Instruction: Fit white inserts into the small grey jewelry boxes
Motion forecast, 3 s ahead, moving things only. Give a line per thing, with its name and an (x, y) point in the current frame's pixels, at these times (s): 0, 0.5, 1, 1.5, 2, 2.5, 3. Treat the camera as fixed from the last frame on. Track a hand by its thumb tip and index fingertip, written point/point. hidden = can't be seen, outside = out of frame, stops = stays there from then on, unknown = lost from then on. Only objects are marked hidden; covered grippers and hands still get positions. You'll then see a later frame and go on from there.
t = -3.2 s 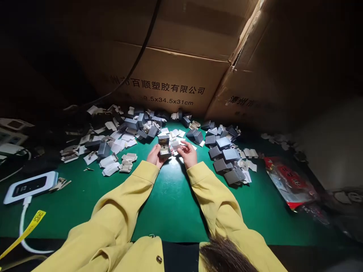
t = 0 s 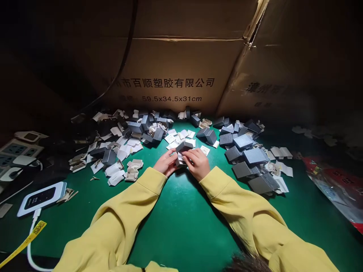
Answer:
right hand: (184, 157)/(180, 154) (181, 155)/(182, 154) (182, 156)/(182, 154) (181, 156)/(181, 154) (181, 155)/(184, 155) (175, 168)/(176, 159) (175, 167)/(176, 160)

